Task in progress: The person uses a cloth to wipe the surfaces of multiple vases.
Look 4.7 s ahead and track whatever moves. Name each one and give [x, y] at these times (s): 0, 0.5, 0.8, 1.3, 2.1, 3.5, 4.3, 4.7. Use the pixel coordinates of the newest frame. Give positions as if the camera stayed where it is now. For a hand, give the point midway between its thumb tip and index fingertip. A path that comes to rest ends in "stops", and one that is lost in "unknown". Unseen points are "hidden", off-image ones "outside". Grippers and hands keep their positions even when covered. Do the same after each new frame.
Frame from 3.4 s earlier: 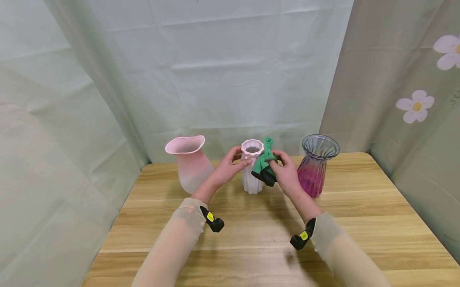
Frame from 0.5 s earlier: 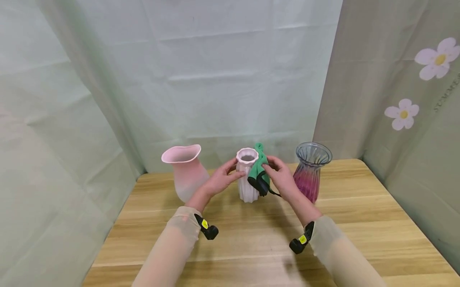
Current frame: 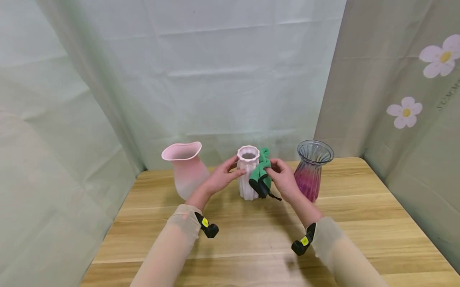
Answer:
green cloth with black edge: [261, 174] [261, 187] [261, 187] [261, 179] [260, 169] [260, 183] [260, 170] hidden
right hand: [257, 166] [257, 183] [256, 182] [257, 172] [255, 162] [257, 176] [257, 162] unknown

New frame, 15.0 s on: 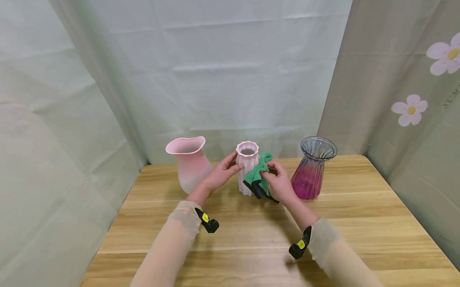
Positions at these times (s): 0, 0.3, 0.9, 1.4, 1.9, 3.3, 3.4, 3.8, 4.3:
green cloth with black edge: [258, 176] [259, 185] [258, 177] [257, 164] [257, 167] [258, 176] [258, 173] [257, 164] [266, 165]
right hand: [254, 170] [254, 180] [255, 171] [253, 158] [254, 162] [255, 171] [255, 167] [254, 158] [264, 160]

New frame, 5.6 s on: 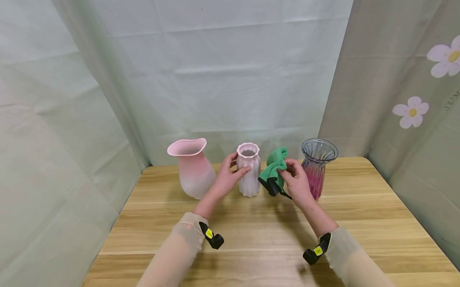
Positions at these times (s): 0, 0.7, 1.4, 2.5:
green cloth with black edge: [273, 171] [267, 169] [258, 169] hidden
right hand: [272, 167] [266, 163] [253, 164] unknown

